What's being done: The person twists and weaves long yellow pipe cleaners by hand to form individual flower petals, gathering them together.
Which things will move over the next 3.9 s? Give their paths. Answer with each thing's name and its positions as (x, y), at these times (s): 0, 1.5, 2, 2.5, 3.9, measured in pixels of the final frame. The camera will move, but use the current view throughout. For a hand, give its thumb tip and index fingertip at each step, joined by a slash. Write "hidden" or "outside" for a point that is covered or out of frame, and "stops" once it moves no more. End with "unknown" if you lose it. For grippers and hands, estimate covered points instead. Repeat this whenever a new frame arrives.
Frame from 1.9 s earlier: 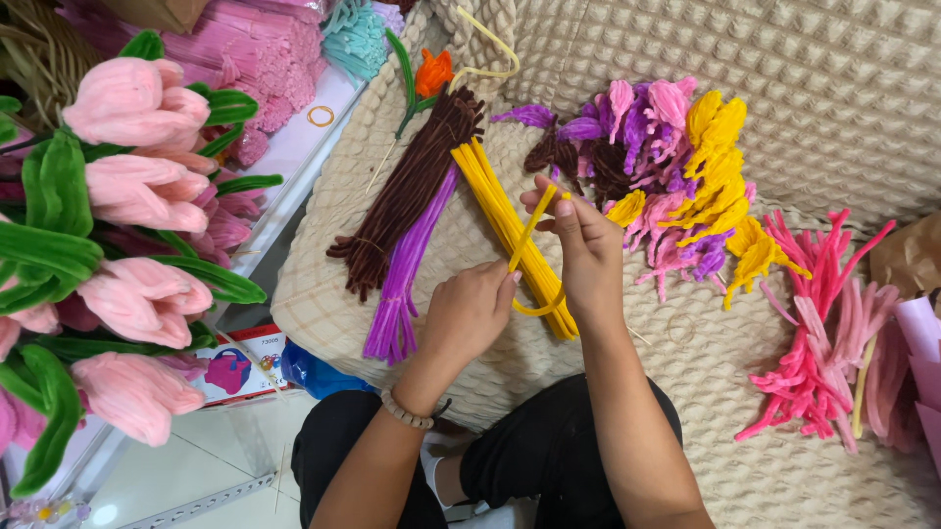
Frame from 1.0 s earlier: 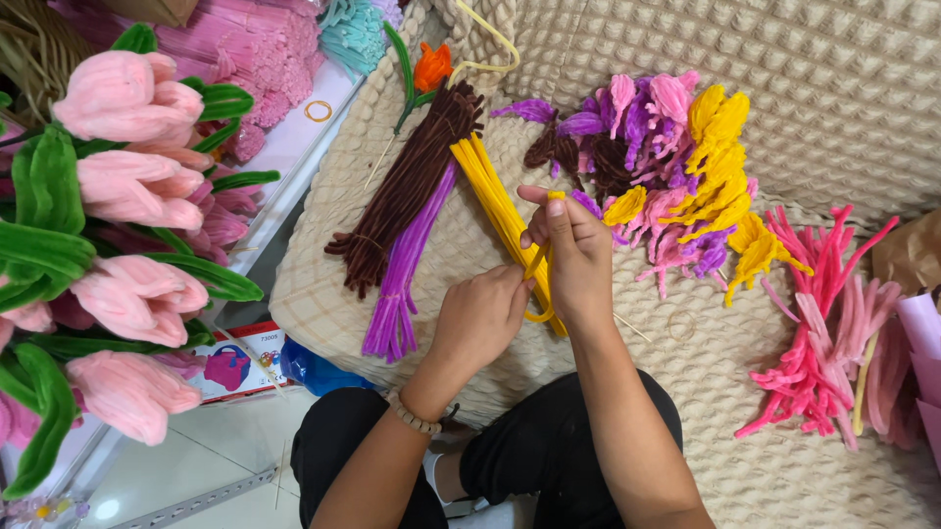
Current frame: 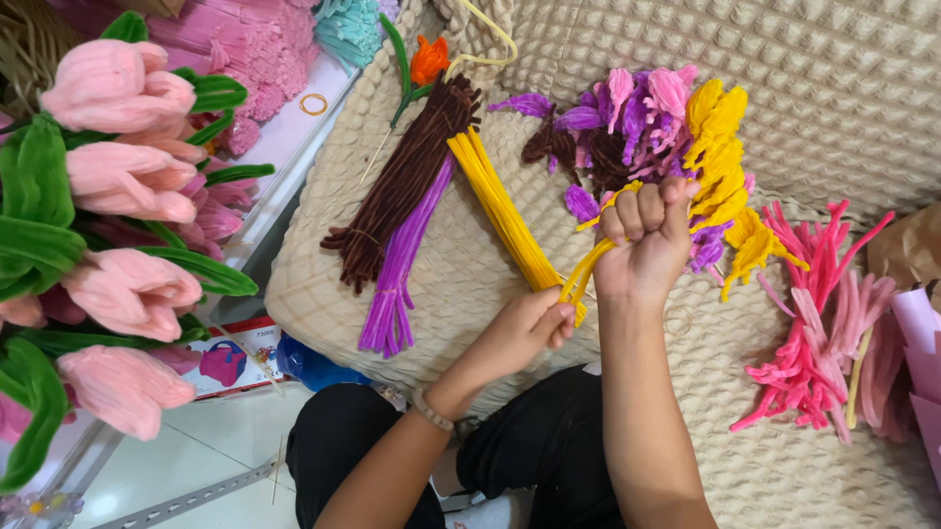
yellow pipe cleaner petal piece: (591, 260) (607, 302) (597, 276) (586, 287) (619, 358)
left hand: (569, 303)/(568, 331) (589, 324)/(603, 337) (570, 296)/(575, 315) (552, 297)/(548, 315) (561, 312)/(570, 317)
right hand: (696, 187)/(671, 198) (762, 192)/(745, 217) (733, 191)/(731, 200) (564, 337)/(539, 320) (586, 329)/(583, 339)

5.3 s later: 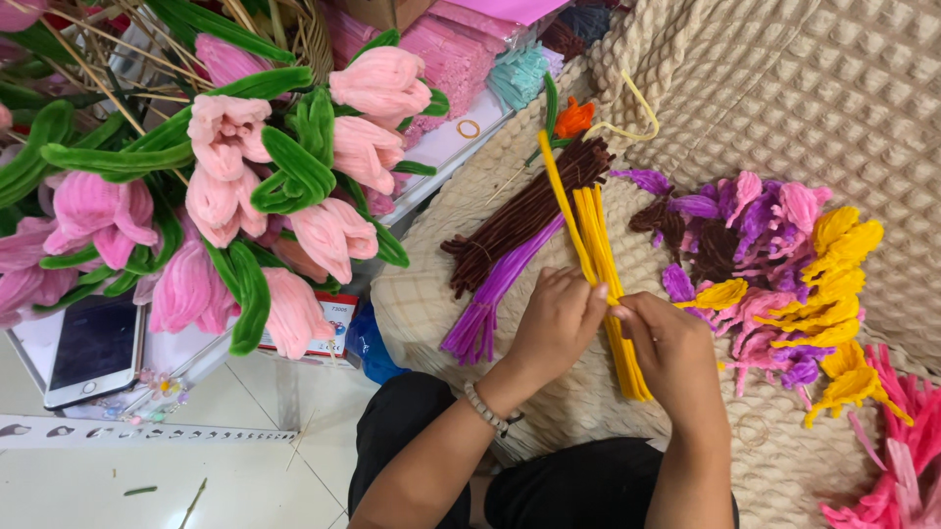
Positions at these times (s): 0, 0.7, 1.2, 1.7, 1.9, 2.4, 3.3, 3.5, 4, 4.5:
yellow pipe cleaner petal piece: (588, 269) (540, 271) (567, 288) (574, 287) (568, 290) (527, 264) (523, 261) (532, 265) (540, 269) (552, 274)
thin wooden skewer: (698, 379) (698, 379) (698, 379) (698, 379) (698, 379) (698, 379) (715, 310) (696, 319) (701, 325) (673, 321)
left hand: (613, 289)/(594, 313) (532, 243)/(558, 254) (569, 265)/(585, 273) (578, 263)/(596, 260) (568, 264)/(591, 266) (529, 243)/(552, 244) (518, 235)/(543, 238) (532, 241)/(556, 247) (538, 247)/(562, 254) (579, 275)/(598, 282)
right hand: (616, 306)/(614, 321) (679, 325)/(674, 329) (561, 325)/(558, 338) (572, 323)/(569, 348) (563, 330)/(564, 348) (682, 354)/(673, 346) (708, 327)/(692, 305) (686, 333)/(682, 284) (678, 339)/(668, 293) (659, 331)/(637, 328)

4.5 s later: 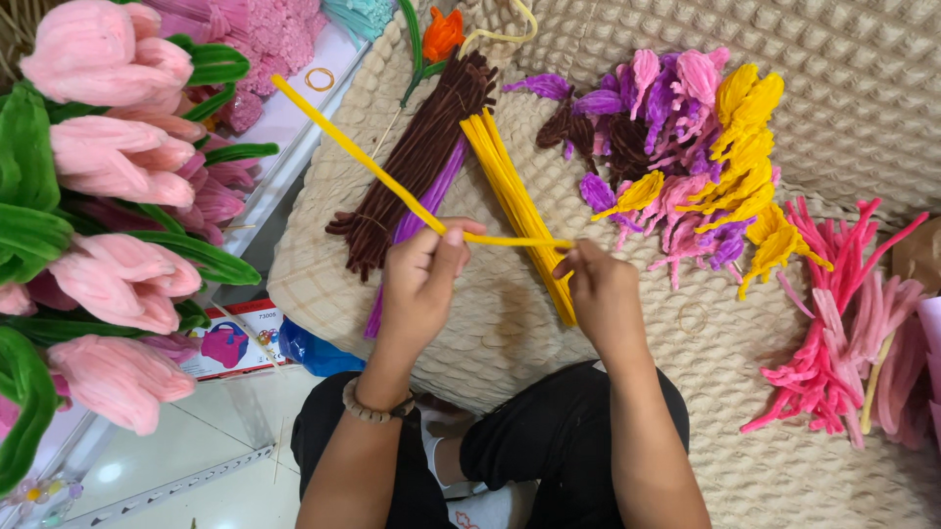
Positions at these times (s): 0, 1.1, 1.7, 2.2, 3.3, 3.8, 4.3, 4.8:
yellow pipe cleaner petal piece: (441, 232) (410, 234) (450, 235) (480, 243) (490, 255) (492, 265) (492, 270) (502, 263)
left hand: (458, 233)/(484, 232) (397, 211)/(433, 216) (459, 241)/(481, 244) (491, 247)/(507, 243) (502, 257)/(512, 267) (493, 264)/(497, 270) (501, 266)/(495, 286) (508, 267)/(499, 278)
right hand: (574, 257)/(553, 259) (570, 270)/(548, 232) (524, 335)/(510, 343) (545, 300)/(521, 307) (577, 245)/(557, 259) (528, 339)/(532, 361) (539, 324)/(536, 353) (542, 288)/(529, 313)

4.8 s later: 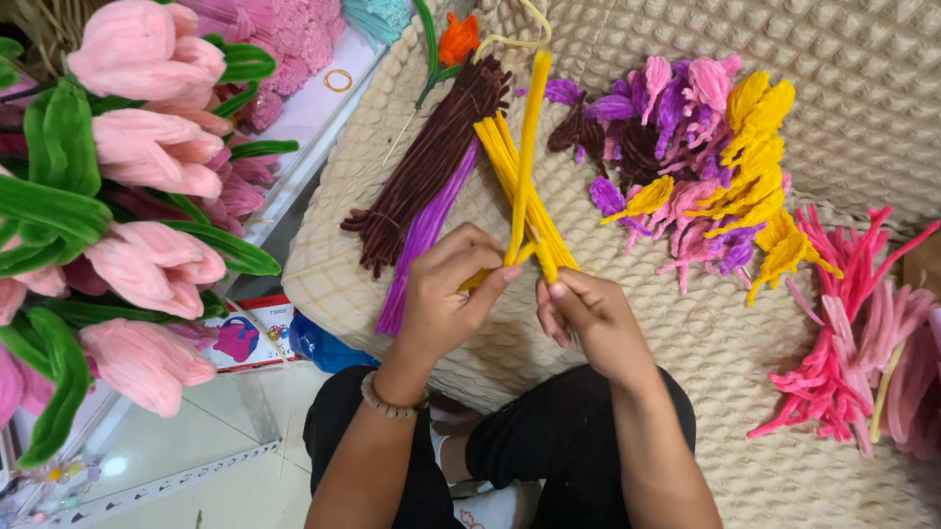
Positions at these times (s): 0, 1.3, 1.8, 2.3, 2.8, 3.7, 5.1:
yellow pipe cleaner petal piece: (512, 260) (519, 343) (499, 277) (500, 245) (501, 235) (580, 276) (403, 204)
thin wooden skewer: hidden hidden hidden hidden (573, 282) (657, 271) (582, 254)
left hand: (518, 264)/(510, 275) (512, 357)/(518, 362) (500, 279)/(511, 272) (512, 249)/(509, 234) (502, 242)/(512, 233) (457, 226)/(496, 237) (399, 213)/(430, 196)
right hand: (550, 286)/(537, 310) (553, 366)/(571, 395) (517, 317)/(509, 345) (544, 282)/(522, 282) (571, 298)/(551, 290) (616, 262)/(586, 265) (580, 267)/(564, 222)

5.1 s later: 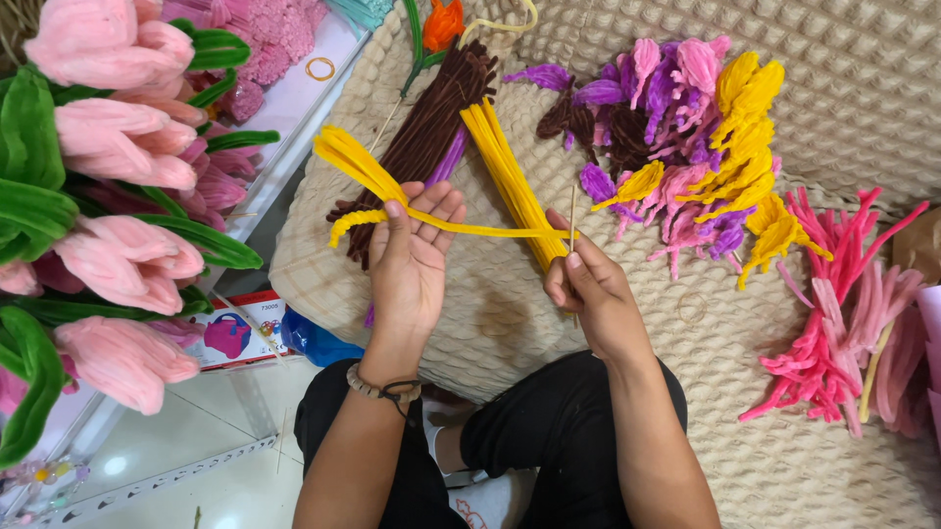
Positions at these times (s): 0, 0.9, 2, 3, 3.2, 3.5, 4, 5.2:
yellow pipe cleaner petal piece: (390, 194) (395, 187) (434, 195) (492, 218) (536, 239) (495, 217) (508, 228) (490, 229)
thin wooden skewer: (572, 242) (574, 239) (590, 238) (548, 307) (539, 320) (526, 341) (516, 335) (549, 270)
left hand: (385, 203)/(418, 185) (395, 201)/(432, 191) (437, 208)/(471, 200) (490, 239)/(506, 235) (522, 261)/(541, 253) (490, 240)/(506, 238) (499, 250)/(508, 252) (497, 254)/(524, 233)
right hand: (571, 255)/(554, 210) (574, 255)/(563, 208) (585, 268)/(564, 243) (579, 298)/(549, 282) (576, 252)/(564, 211) (541, 345)/(503, 339) (535, 331)/(497, 331) (553, 280)/(527, 246)

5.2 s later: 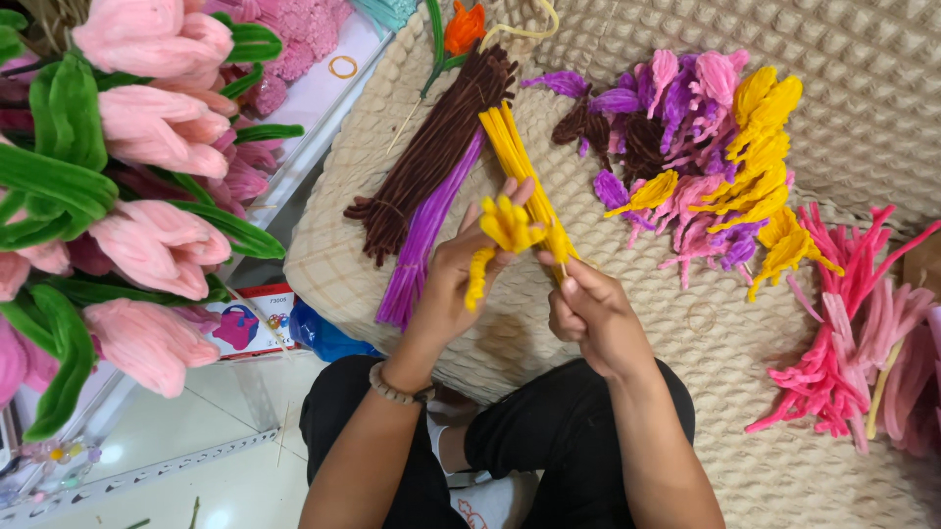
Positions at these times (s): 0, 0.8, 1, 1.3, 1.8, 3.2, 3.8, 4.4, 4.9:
yellow pipe cleaner petal piece: (509, 231) (526, 234) (515, 233) (532, 253) (549, 255) (517, 221) (520, 254) (541, 265) (535, 237)
thin wooden skewer: (565, 273) (531, 294) (537, 287) (555, 292) hidden (669, 259) stops
left hand: (518, 255)/(544, 235) (516, 250)/(530, 252) (503, 251)/(512, 264) (520, 272)/(519, 291) (521, 281)/(513, 303) (523, 243)/(527, 264) (524, 289)/(518, 305) (521, 302)/(514, 324) (529, 271)/(531, 280)
right hand: (567, 284)/(543, 249) (537, 305)/(508, 282) (562, 294)/(527, 272) (586, 287)/(554, 279) (589, 262)/(562, 261) (573, 177)/(578, 191) (493, 260)/(499, 231) (585, 181)/(578, 193) (523, 238)/(513, 227)

